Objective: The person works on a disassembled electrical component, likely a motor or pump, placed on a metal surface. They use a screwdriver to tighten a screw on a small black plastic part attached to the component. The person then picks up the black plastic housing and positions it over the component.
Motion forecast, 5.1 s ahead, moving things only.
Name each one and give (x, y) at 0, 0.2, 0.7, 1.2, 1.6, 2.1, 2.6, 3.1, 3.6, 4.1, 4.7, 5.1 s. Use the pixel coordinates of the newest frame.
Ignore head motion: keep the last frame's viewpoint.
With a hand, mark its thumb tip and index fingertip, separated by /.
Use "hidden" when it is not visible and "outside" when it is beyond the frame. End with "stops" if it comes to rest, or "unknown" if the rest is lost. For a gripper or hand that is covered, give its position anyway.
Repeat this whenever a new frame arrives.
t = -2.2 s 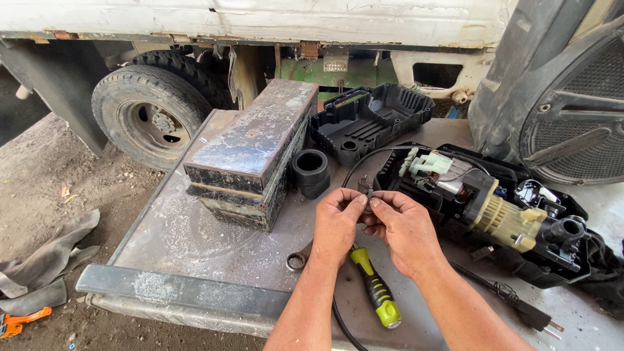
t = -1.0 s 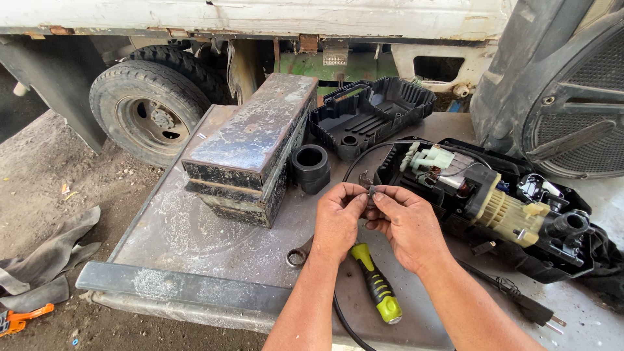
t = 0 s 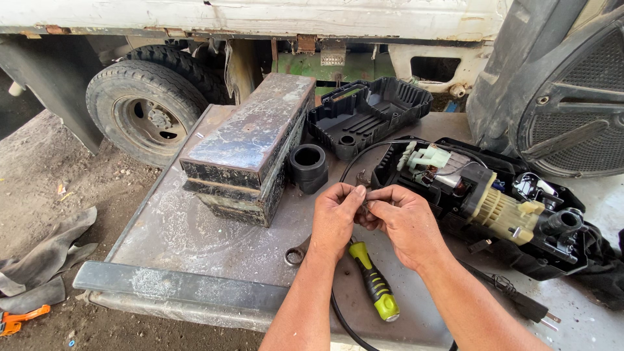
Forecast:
open black housing with motor and pump: (482, 204) (482, 204) (482, 204) (482, 204) (482, 204) (482, 204) (482, 204) (486, 202) (492, 214) (476, 212) (481, 216) (483, 213)
small black plastic clamp: (365, 202) (365, 202) (363, 204) (364, 204) (364, 203) (360, 197) (369, 190) (479, 127) (451, 130) (442, 145) (442, 151) (443, 152)
small silver screw: (368, 202) (367, 201) (366, 202) (367, 202) (369, 201) (391, 196) hidden hidden hidden hidden hidden hidden
black power cord with plug: (480, 274) (480, 274) (480, 274) (480, 274) (480, 274) (480, 274) (480, 274) (480, 274) (480, 274) (472, 265) (416, 227) hidden
left hand: (361, 188)/(364, 196) (361, 186)/(363, 195) (362, 188)/(363, 197) (362, 188)/(364, 195) (361, 188)/(364, 197) (355, 186)/(360, 195) (363, 192)/(370, 188) (398, 167)/(378, 150) (377, 208)/(374, 196) (395, 158)/(402, 152) (397, 144)/(392, 141) (401, 152)/(399, 148)
right hand: (369, 202)/(366, 199) (373, 200)/(369, 195) (370, 202)/(367, 200) (372, 200)/(367, 198) (372, 201)/(369, 197) (398, 193)/(390, 188) (372, 192)/(371, 195) (477, 133)/(483, 134) (454, 137)/(459, 135) (446, 148)/(447, 146) (445, 152)/(447, 149) (444, 150)/(450, 151)

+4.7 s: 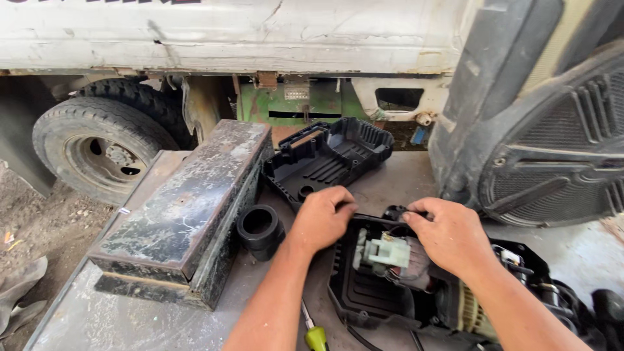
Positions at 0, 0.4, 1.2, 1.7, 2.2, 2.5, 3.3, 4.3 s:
open black housing with motor and pump: (449, 291) (450, 288) (447, 280) (447, 288) (449, 289) (450, 289) (447, 268) (445, 267)
small black plastic clamp: (404, 214) (405, 215) (380, 218) (376, 223) (383, 218) (384, 216) (382, 206) hidden
black power cord with plug: (366, 341) hidden hidden (366, 340) (382, 350) (378, 350) outside outside
left hand: (356, 206)/(352, 202) (360, 217)/(359, 211) (360, 229)/(344, 211) (358, 227)/(349, 219) (366, 223)/(360, 221) (369, 221)/(367, 214) (365, 204)/(361, 193) (367, 207)/(364, 198)
right hand: (407, 216)/(410, 209) (405, 214)/(412, 211) (380, 221)/(383, 215) (379, 226)/(378, 220) (389, 220)/(389, 212) (391, 218)/(390, 210) (388, 210)/(387, 201) (375, 214)/(385, 212)

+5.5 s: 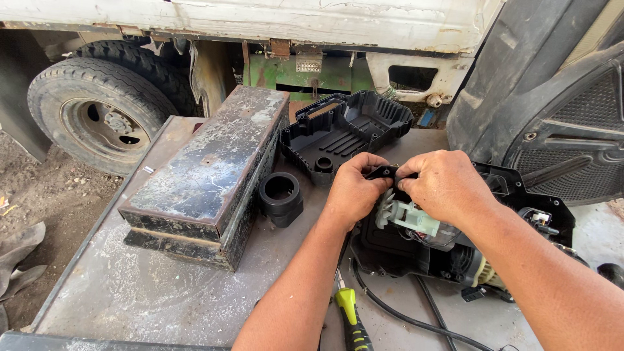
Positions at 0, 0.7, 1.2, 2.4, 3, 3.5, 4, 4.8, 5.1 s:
small silver screw: hidden hidden hidden hidden (440, 167) (432, 163) (408, 165) hidden hidden
right hand: (401, 187)/(400, 176) (403, 184)/(401, 177) (406, 177)/(408, 171) (402, 184)/(418, 168) (441, 157)/(434, 156) (441, 163)/(431, 161) (413, 169)/(410, 170) (396, 178)/(405, 179) (397, 175)/(407, 177)

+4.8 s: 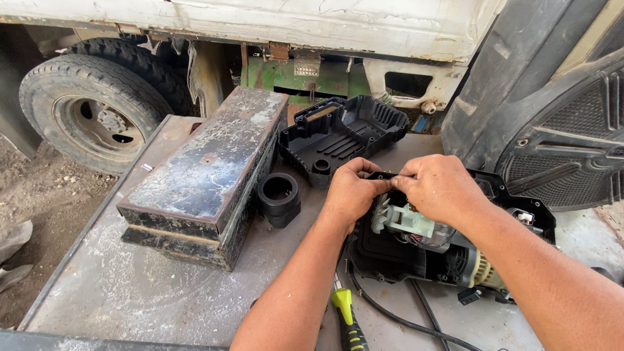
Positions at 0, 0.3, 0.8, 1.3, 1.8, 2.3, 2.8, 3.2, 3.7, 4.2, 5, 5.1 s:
right hand: (394, 181)/(402, 183) (394, 178)/(403, 181) (390, 179)/(406, 184) (394, 180)/(407, 186) (396, 183)/(403, 184) (396, 183)/(400, 185) (400, 194)/(398, 186) (399, 191)/(400, 187) (398, 195)/(397, 186) stops

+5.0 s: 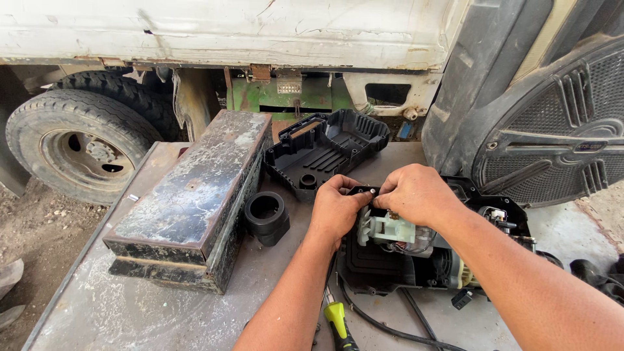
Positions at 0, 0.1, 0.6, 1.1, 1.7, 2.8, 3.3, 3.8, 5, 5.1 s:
small silver screw: (373, 191) (373, 191) (374, 193) (373, 193) (374, 194) (374, 194) (377, 195) (388, 181) (376, 196) (375, 196)
right hand: (378, 205)/(388, 200) (377, 205)/(387, 200) (379, 199)/(385, 199) (378, 200)/(380, 201) (380, 203)/(381, 201) (383, 203)/(383, 202) (386, 203)/(386, 202) (396, 180)/(391, 183) (377, 202)/(384, 200) (377, 201)/(384, 200)

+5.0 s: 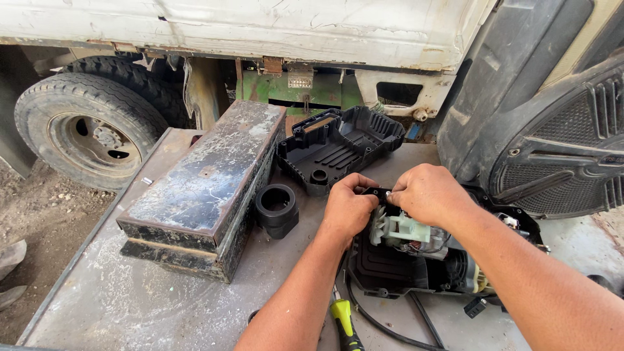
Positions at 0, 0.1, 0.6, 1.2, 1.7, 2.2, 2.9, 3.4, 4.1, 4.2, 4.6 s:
right hand: (389, 200)/(396, 198) (389, 199)/(395, 199) (387, 200)/(394, 202) (388, 204)/(399, 203) (388, 205)/(401, 204) (391, 199)/(388, 192) (390, 200)/(388, 195) (393, 200)/(382, 193) (394, 200)/(390, 197) stops

